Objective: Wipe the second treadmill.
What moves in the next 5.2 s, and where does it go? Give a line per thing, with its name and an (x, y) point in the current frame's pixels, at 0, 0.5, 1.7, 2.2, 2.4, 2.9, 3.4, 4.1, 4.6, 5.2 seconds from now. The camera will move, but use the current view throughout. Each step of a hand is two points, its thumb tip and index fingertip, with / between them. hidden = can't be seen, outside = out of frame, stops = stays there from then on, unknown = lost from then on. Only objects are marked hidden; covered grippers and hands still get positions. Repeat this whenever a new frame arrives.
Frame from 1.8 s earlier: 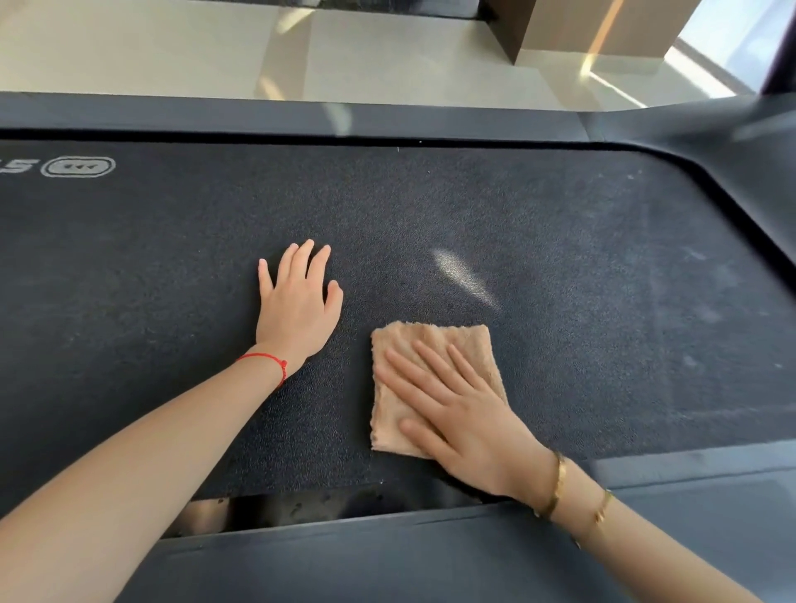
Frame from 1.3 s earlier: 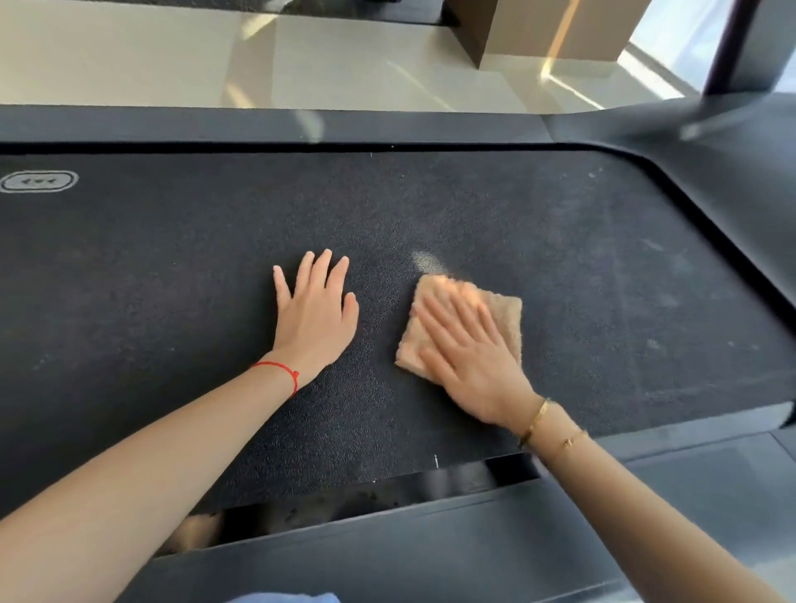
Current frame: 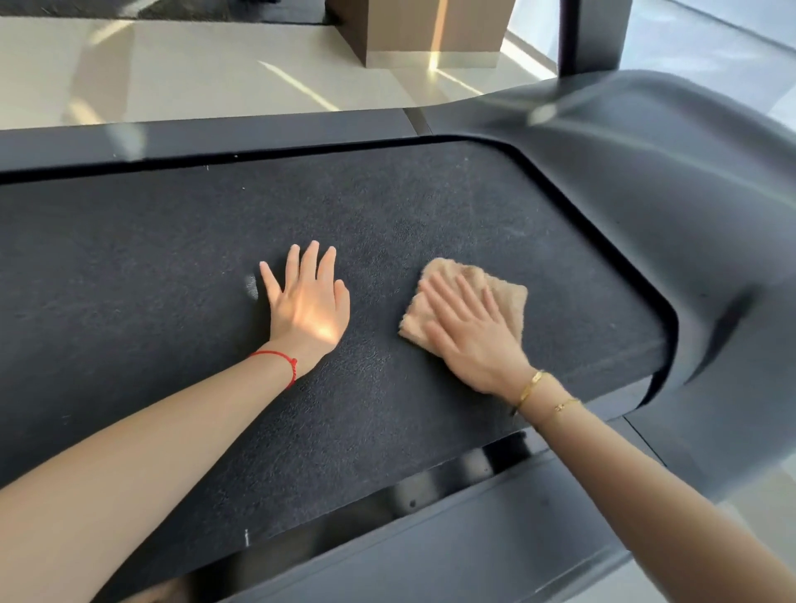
beige cleaning cloth: (464, 315) (490, 195) (357, 199) (401, 243) (462, 231) (496, 241) (474, 161) (482, 192) (533, 238) (508, 324)
left hand: (335, 279)/(327, 245) (336, 275)/(325, 242) (337, 269)/(325, 239) (336, 273)/(324, 240) (336, 271)/(324, 239) (353, 260)/(341, 230) (358, 251)/(346, 222) (361, 254)/(347, 223) (354, 264)/(344, 231) (347, 315)/(340, 277)
right hand: (431, 320)/(426, 279) (462, 197)/(465, 177) (335, 214)/(319, 189) (378, 257)/(361, 226) (439, 236)/(435, 208) (471, 246)/(467, 217) (446, 159)/(452, 143) (458, 197)/(458, 173) (508, 239)/(507, 214) (484, 337)/(472, 296)

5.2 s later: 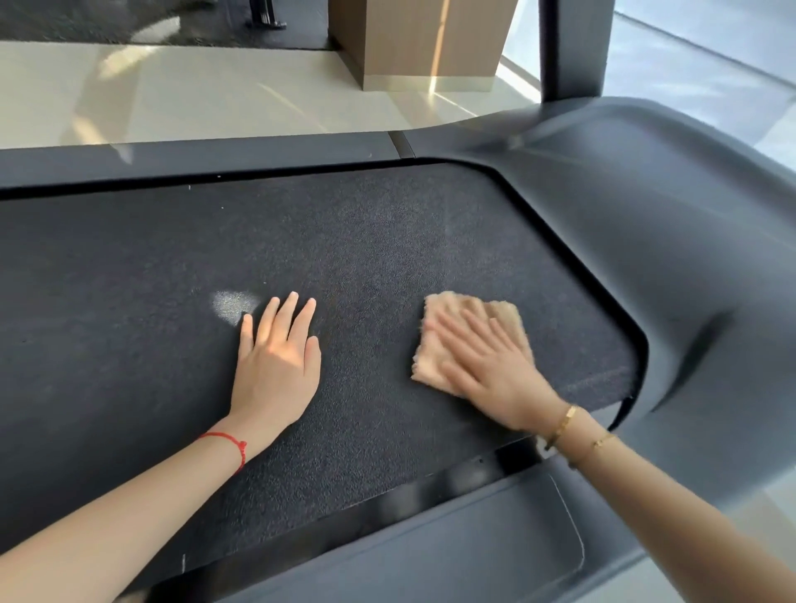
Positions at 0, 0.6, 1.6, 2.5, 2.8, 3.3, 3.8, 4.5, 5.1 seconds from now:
beige cleaning cloth: (471, 347) (412, 412) (537, 303) (403, 360) (436, 366) (382, 386) (355, 248) (321, 334) (328, 226)
left hand: (310, 336)/(306, 297) (310, 342)/(307, 306) (308, 342)/(304, 305) (304, 342)/(292, 305) (302, 341)/(291, 305) (268, 327)/(263, 290) (264, 322)/(253, 284) (252, 319)/(250, 283) (261, 317)/(250, 281)
right hand: (447, 359)/(438, 318) (379, 440)/(362, 386) (500, 297)/(510, 271) (370, 379)/(360, 333) (410, 384)/(399, 338) (354, 414)/(334, 365) (324, 257)/(320, 229) (293, 364)/(272, 323) (297, 235)/(295, 209)

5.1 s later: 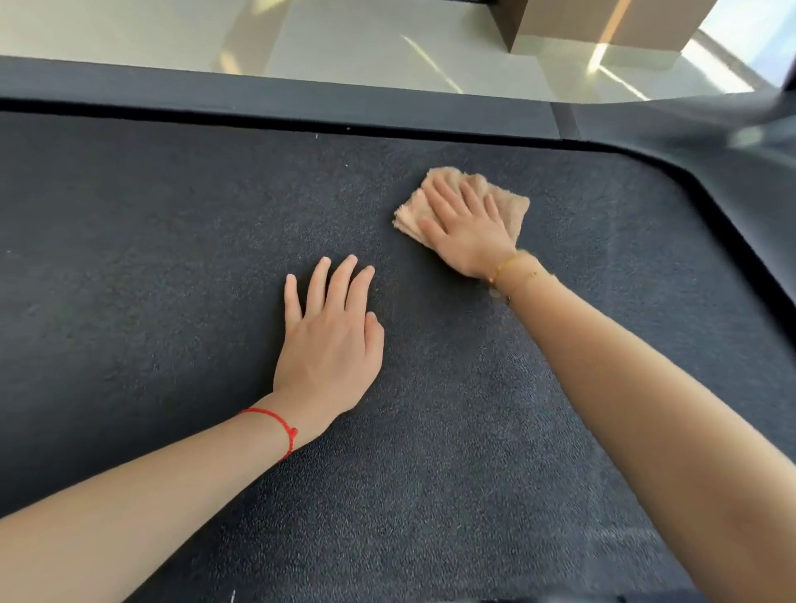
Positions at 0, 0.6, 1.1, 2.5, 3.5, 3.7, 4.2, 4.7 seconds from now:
beige cleaning cloth: (461, 214) (508, 175) (517, 263) (502, 262) (345, 396) (359, 339) (133, 392) (95, 346)
left hand: (369, 313)/(365, 264) (372, 311)/(368, 268) (378, 317)/(368, 271) (425, 310)/(411, 261) (160, 422)/(146, 355) (137, 430)/(136, 358) outside outside
right hand: (424, 218)/(427, 185) (475, 175)/(482, 150) (478, 269)/(481, 229) (471, 274)/(457, 232) (312, 438)/(277, 381) (323, 362)/(299, 307) (80, 437)/(64, 373) (34, 376)/(49, 313)

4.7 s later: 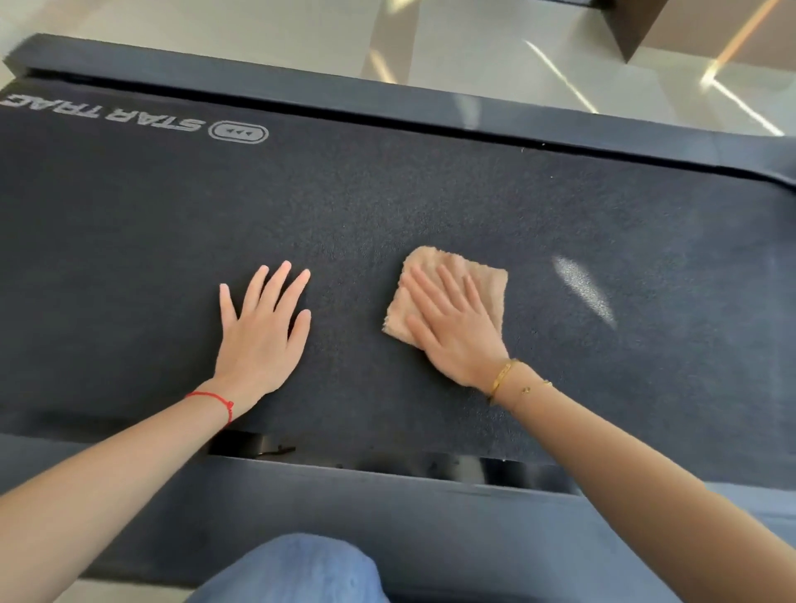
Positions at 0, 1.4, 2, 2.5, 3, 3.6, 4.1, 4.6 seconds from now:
beige cleaning cloth: (446, 301) (286, 270) (252, 297) (280, 221) (244, 225) (206, 304) (158, 304) (15, 288)
left hand: (300, 313)/(300, 272) (157, 319)/(147, 279) (157, 318)/(149, 280) (158, 316)/(149, 277) (157, 315)/(148, 276) (125, 316)/(115, 270) outside outside
right hand: (414, 315)/(408, 276) (262, 291)/(248, 255) (224, 327)/(204, 288) (245, 238)/(240, 204) (214, 242)/(204, 209) (165, 331)/(162, 286) (121, 326)/(117, 280) outside

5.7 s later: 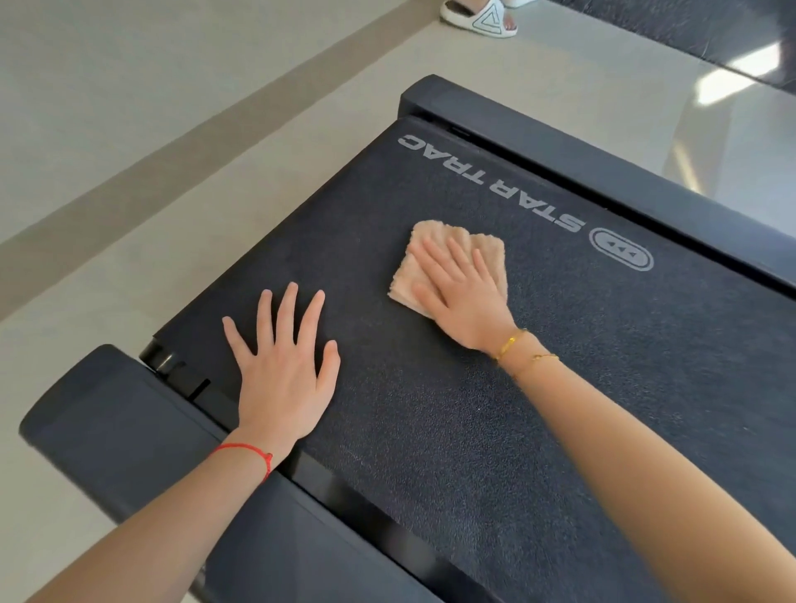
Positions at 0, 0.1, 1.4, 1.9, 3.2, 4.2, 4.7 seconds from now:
beige cleaning cloth: (449, 272) (468, 255) (542, 438) (562, 476) (506, 271) (495, 369) (544, 352)
left hand: (328, 342)/(315, 298) (327, 342)/(315, 298) (372, 374)/(370, 326) (405, 396)/(402, 344) (408, 395)/(402, 342) (394, 393)/(386, 343) (346, 401)/(343, 349)
right hand: (422, 283)/(417, 244) (442, 261)/(443, 226) (505, 452)/(502, 396) (518, 488)/(518, 427) (471, 270)/(476, 238) (459, 380)/(456, 332) (504, 347)/(515, 307)

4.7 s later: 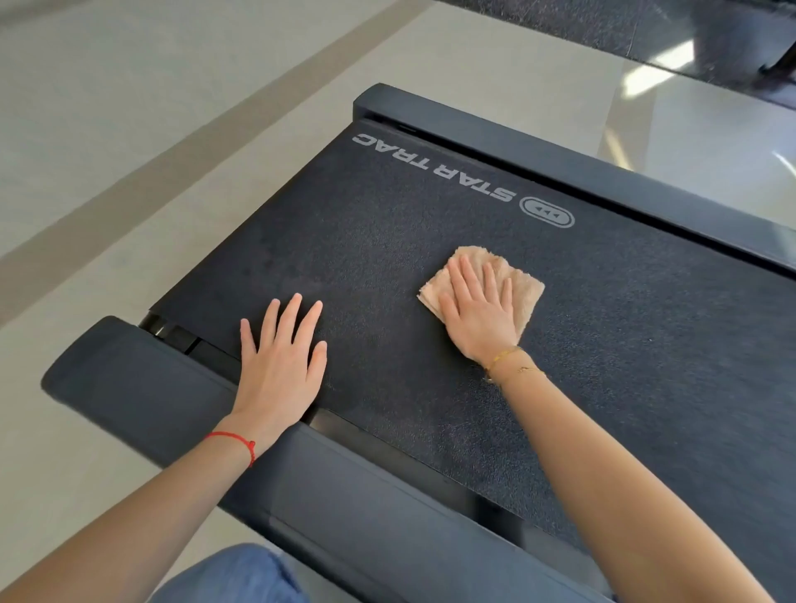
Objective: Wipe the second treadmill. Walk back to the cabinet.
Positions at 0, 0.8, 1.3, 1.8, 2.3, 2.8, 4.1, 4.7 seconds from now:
beige cleaning cloth: (481, 292) (412, 357) (407, 377) (381, 269) hidden hidden hidden hidden
left hand: (318, 342)/(313, 302) (321, 363)/(319, 328) (314, 376)/(320, 350) (13, 270)/(57, 232) unknown
right hand: (448, 291)/(456, 260) (410, 364)/(441, 314) (411, 360)/(416, 348) (386, 243)/(391, 221) unknown

